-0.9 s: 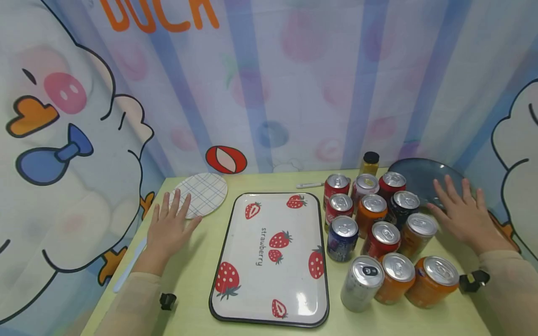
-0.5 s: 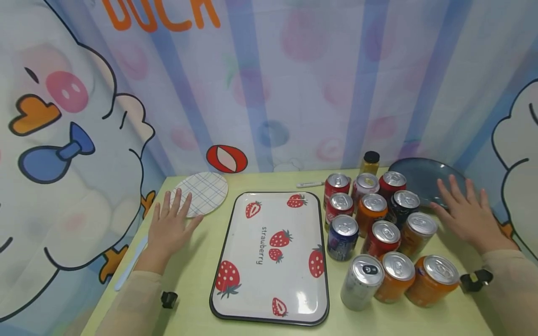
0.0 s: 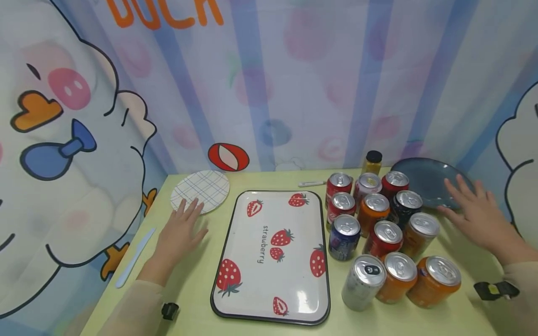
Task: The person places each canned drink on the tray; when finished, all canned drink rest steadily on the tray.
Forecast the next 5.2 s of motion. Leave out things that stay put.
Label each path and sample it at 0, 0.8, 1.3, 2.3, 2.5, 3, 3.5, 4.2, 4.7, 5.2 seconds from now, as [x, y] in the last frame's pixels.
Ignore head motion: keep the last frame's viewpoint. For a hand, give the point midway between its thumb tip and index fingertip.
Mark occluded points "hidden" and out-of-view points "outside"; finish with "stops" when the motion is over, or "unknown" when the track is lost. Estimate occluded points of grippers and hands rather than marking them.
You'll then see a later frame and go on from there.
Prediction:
slim silver can: [363, 283] [363, 283] [363, 283] [359, 277] [345, 263] [295, 239] [267, 207] [255, 191] stops
left hand: [209, 213] [227, 253] stops
right hand: [426, 191] [390, 214] [361, 246] [352, 258] [341, 245] [294, 221] [264, 194] [253, 178] [257, 184] [276, 215]

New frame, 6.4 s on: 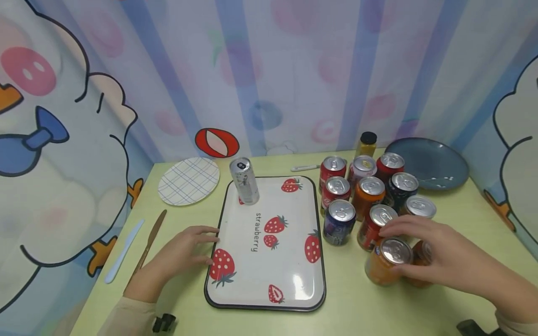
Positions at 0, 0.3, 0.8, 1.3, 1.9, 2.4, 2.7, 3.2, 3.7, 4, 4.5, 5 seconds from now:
orange soda can: [388, 262] [388, 261] [391, 263] [371, 265] [295, 252] [259, 218] [248, 211] stops
right hand: [372, 248] [380, 248] [385, 252] [366, 253] [293, 241] [259, 208] [248, 200] [243, 200] [262, 211] [287, 226] [340, 235] [389, 235]

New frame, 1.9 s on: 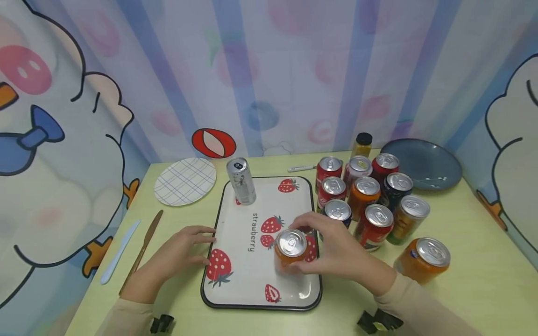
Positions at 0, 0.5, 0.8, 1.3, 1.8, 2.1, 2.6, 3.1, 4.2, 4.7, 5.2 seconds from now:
orange soda can: [291, 251] [256, 217] [245, 210] stops
orange soda can: [422, 261] [422, 261] [422, 261] [422, 261] [422, 261] [422, 261] [422, 261] [422, 261] [417, 262] [359, 259] [276, 247]
right hand: [289, 240] [256, 208] [245, 200] [240, 200] [259, 211] [283, 226] [336, 234] [384, 234] [407, 251] [354, 250] [272, 239]

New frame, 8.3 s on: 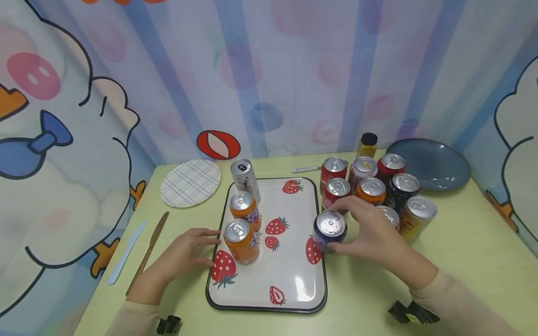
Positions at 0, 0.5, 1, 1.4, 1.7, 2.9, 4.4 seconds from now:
dark blue soda can: [329, 231] [275, 263] [242, 274] stops
red cola can: [388, 217] [388, 217] [388, 217] [388, 217] [388, 217] [378, 228] [297, 203]
right hand: [324, 225] [272, 253] [241, 265] [237, 266] [253, 259] [368, 217] [294, 195]

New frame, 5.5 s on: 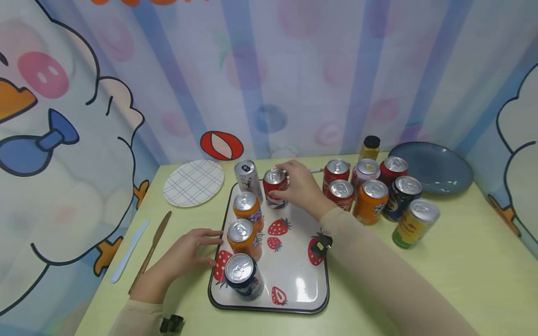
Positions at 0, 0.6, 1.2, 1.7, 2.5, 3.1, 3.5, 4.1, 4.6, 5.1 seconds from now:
slim yellow and green can: [415, 224] [415, 224] [415, 224] [415, 220] [342, 216] [284, 209] [278, 210] [276, 206] stops
right hand: [274, 179] [311, 198] [388, 207] [409, 210] [341, 207] [281, 199] [272, 198] [298, 192] [335, 192] [336, 192]

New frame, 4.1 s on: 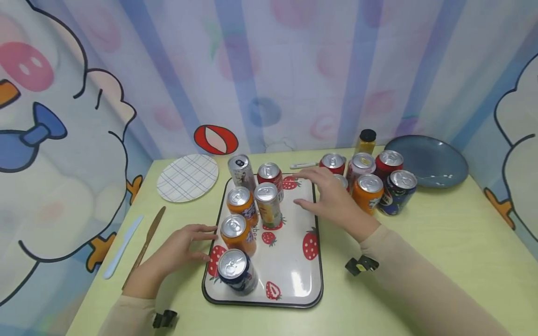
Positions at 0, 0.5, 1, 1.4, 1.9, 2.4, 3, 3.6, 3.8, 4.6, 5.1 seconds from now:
red patterned cola can: [340, 182] [340, 182] [332, 196] [331, 200] [297, 228] [270, 234] stops
orange soda can: [367, 193] [367, 193] [367, 193] [367, 193] [367, 193] [367, 193] [367, 193] [367, 193] [363, 199] [362, 202] [326, 234]
right hand: [292, 187] [330, 187] [331, 187] [328, 194] [295, 217] [269, 225] [282, 221] [348, 186] [355, 184] [357, 191] [330, 216]

